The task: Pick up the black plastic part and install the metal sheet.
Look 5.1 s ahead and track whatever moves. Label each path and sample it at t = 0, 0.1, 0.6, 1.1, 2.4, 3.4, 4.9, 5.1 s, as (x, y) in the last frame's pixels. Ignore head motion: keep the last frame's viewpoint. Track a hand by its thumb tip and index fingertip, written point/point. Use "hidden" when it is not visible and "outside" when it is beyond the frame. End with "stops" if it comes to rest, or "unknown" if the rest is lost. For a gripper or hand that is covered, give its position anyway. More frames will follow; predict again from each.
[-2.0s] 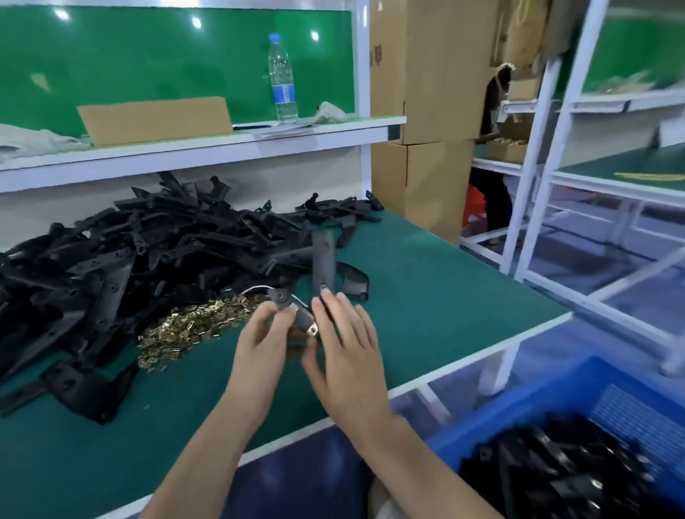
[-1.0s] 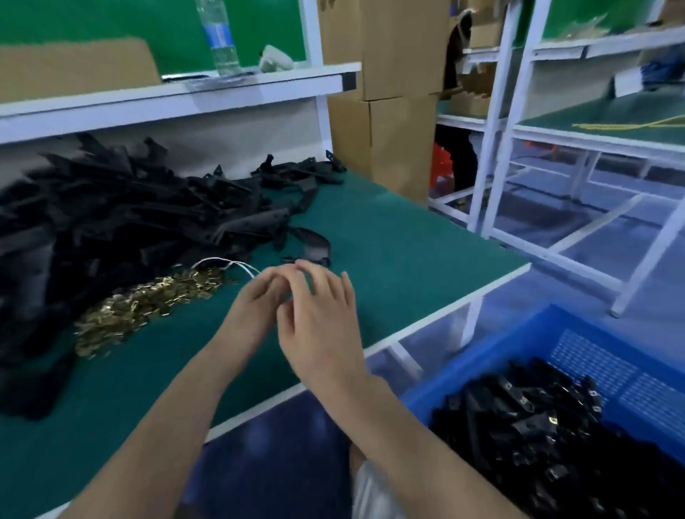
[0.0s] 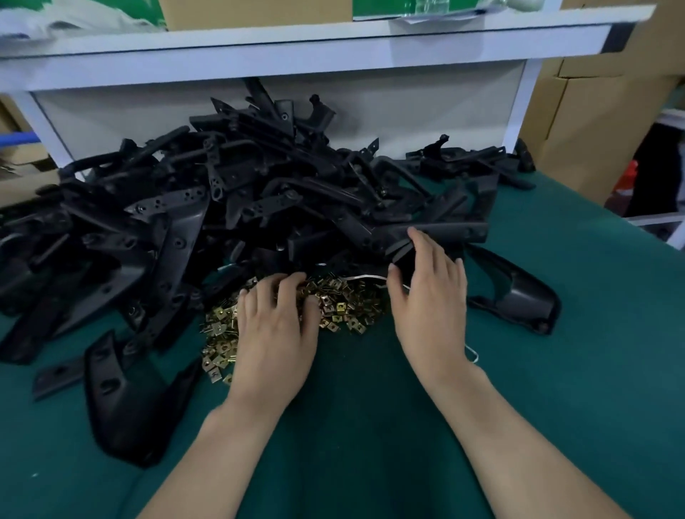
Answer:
black angled plastic bracket: (428, 233) (431, 234) (465, 243) (493, 253) (398, 225) (397, 227) (347, 233) (334, 239)
white string: (367, 278) (367, 278) (367, 278) (367, 278) (370, 288) (399, 210) stops
left hand: (309, 302)/(298, 277) (308, 301)/(299, 276) (307, 304)/(300, 273) (318, 305)/(311, 276) (349, 198)/(363, 172) (362, 100)/(359, 104) (284, 268)/(316, 280) (281, 281)/(298, 295)
right hand: (396, 266)/(416, 233) (406, 263)/(427, 229) (430, 242)/(451, 205) (520, 244)/(523, 234) (432, 223)/(424, 209) (452, 231)/(445, 206) (329, 301)/(312, 275) (316, 312)/(294, 283)

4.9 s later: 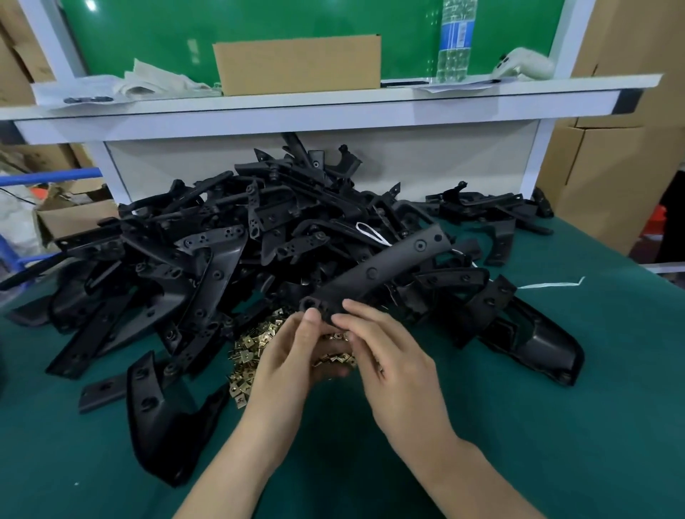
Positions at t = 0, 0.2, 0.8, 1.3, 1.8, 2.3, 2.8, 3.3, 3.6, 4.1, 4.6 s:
black angled plastic bracket: (369, 274) (358, 279) (351, 318) (337, 323) (372, 370) (394, 355) (384, 373) (384, 373) (381, 377) (382, 375) (385, 372)
left hand: (314, 305)/(340, 317) (310, 316)/(324, 330) (289, 309)/(320, 315) (299, 309)/(318, 333) (357, 344)/(373, 362) (314, 348)/(299, 326) (339, 359)/(318, 333) (311, 345)/(301, 333) (305, 336)/(297, 337) (304, 335)/(302, 347) (322, 319)/(333, 318)
right hand: (352, 337)/(338, 313) (339, 347)/(321, 319) (350, 328)/(332, 345) (371, 319)/(350, 352) (373, 322)/(361, 330) (396, 311)/(386, 308) (384, 324)/(401, 361) (396, 318)/(402, 361) (392, 317)/(404, 359) (395, 315)/(403, 356) (396, 315)/(408, 359)

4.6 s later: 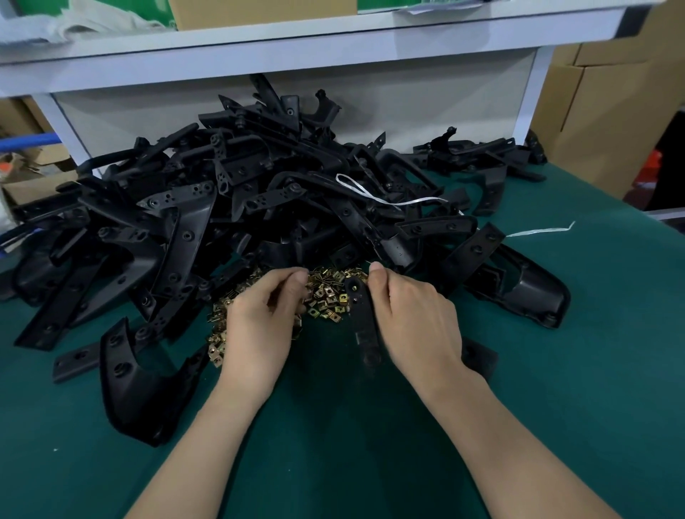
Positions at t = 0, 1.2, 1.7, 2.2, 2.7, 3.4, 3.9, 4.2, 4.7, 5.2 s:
black angled plastic bracket: (365, 324) (365, 322) (365, 323) (365, 325) (365, 328) (362, 332) (359, 338) (360, 338) (360, 342) (361, 335)
small brass metal clip: hidden (332, 292) (331, 294) (330, 291) (331, 293) (332, 295) (331, 300) (331, 299) (330, 304) (348, 311)
left hand: (297, 275)/(310, 274) (319, 282)/(343, 286) (320, 282)/(341, 287) (329, 297)/(342, 280) (335, 302)/(344, 278) (341, 303)/(347, 278) (345, 310)/(349, 284) (345, 310)/(349, 285) (349, 313)/(351, 286) (341, 312)/(359, 316)
right hand: (376, 266)/(389, 311) (374, 268)/(384, 309) (372, 265)/(386, 311) (371, 264)/(369, 302) (369, 268)/(375, 311) (366, 274)/(372, 311) (364, 282)/(369, 305) (363, 281)/(369, 302) (359, 285)/(365, 302) (365, 280)/(374, 305)

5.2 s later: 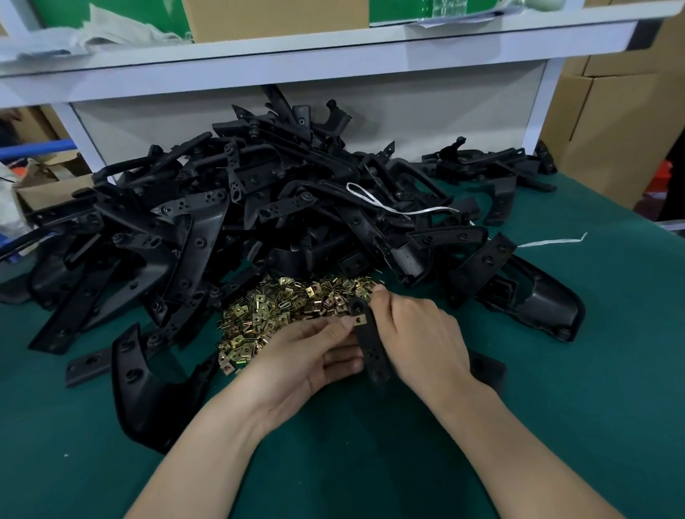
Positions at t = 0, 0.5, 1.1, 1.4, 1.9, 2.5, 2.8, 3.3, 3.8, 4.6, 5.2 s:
black angled plastic bracket: (371, 345) (371, 346) (386, 320) (385, 323) (384, 320) (392, 316) (392, 316) (391, 314) (391, 314) (391, 329) (407, 319)
small brass metal clip: (360, 320) (361, 321) (378, 294) (375, 297) (376, 296) (384, 287) (385, 287) (385, 288) (383, 288) (382, 303) (397, 286)
left hand: (353, 321)/(371, 326) (355, 323)/(370, 328) (337, 325)/(310, 287) (306, 315)/(300, 306) (297, 302)/(300, 291) (351, 327)/(349, 322) (363, 331)/(358, 328) (328, 312)/(323, 311) (339, 315)/(323, 318) (360, 313)/(370, 318) (361, 314)/(369, 321)
right hand: (377, 289)/(384, 314) (376, 292)/(380, 305) (407, 306)/(403, 269) (399, 299)/(392, 267) (400, 303)/(393, 264) (407, 293)/(409, 258) (409, 276)/(402, 286) (400, 268)/(407, 310) (403, 291)/(404, 262) (410, 258)/(405, 294) (407, 260)/(395, 283)

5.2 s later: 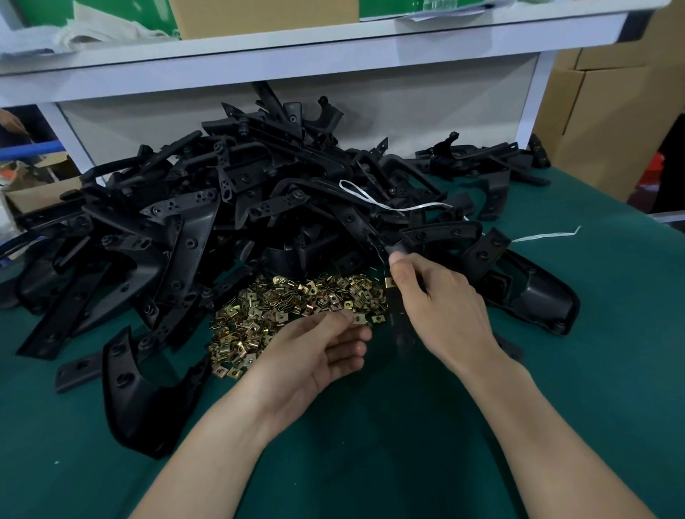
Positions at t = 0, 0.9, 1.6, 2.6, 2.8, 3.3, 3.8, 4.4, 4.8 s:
black angled plastic bracket: (401, 316) (392, 327) (391, 329) (389, 343) (388, 343) (385, 345) (383, 345) (383, 322) (381, 323)
small brass metal clip: (391, 282) (379, 295) (377, 297) (371, 301) (370, 302) (367, 303) (364, 303) (374, 292) (371, 297)
small brass metal clip: (360, 319) (377, 333) (381, 333) (380, 336) (381, 336) hidden hidden (381, 329) (382, 333)
left hand: (355, 312)/(363, 319) (375, 334)/(379, 342) (379, 334)/(382, 342) (378, 334)/(385, 344) (378, 334)/(385, 344) (376, 333)/(385, 345) (377, 333)/(384, 349) (368, 325)/(385, 337) (372, 331)/(383, 342)
right hand: (400, 257)/(389, 280) (384, 270)/(387, 298) (386, 273)/(391, 301) (381, 276)/(382, 299) (379, 277)/(381, 299) (377, 279)/(380, 300) (373, 279)/(376, 301) (395, 262)/(376, 289) (394, 264)/(376, 290)

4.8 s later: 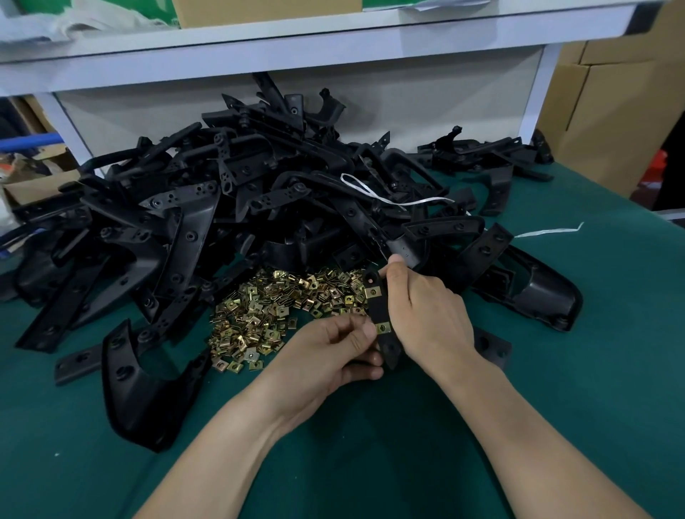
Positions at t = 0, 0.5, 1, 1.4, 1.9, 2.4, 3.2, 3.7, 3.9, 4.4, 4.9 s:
black angled plastic bracket: (382, 318) (383, 314) (380, 319) (386, 313) (380, 314) (373, 320) (391, 308) (354, 359) (338, 365) (359, 371) (365, 376)
small brass metal clip: (372, 292) (374, 288) (372, 295) (378, 285) (372, 287) (365, 297) (356, 257) (318, 285) (312, 294) (322, 305) (326, 312)
small brass metal clip: (383, 327) (383, 324) (383, 331) (387, 322) (383, 325) (375, 334) (376, 287) (350, 287) (344, 296) (357, 307) (361, 310)
left hand: (374, 326)/(384, 337) (372, 321)/(386, 333) (374, 329)/(383, 341) (377, 322)/(386, 334) (376, 321)/(378, 337) (354, 292)/(378, 315) (354, 287)/(364, 271) (313, 285)/(322, 271) (289, 278)/(315, 272) (311, 288)/(335, 287) (303, 283)/(335, 291)
right hand: (396, 258)/(377, 285) (397, 254)/(378, 285) (392, 259)/(373, 288) (404, 249)/(374, 272) (398, 255)/(368, 279) (388, 261)/(370, 292) (370, 252)/(338, 269) (353, 276)/(327, 288) (365, 253)/(336, 284) (362, 272)/(345, 298) (377, 266)/(353, 305)

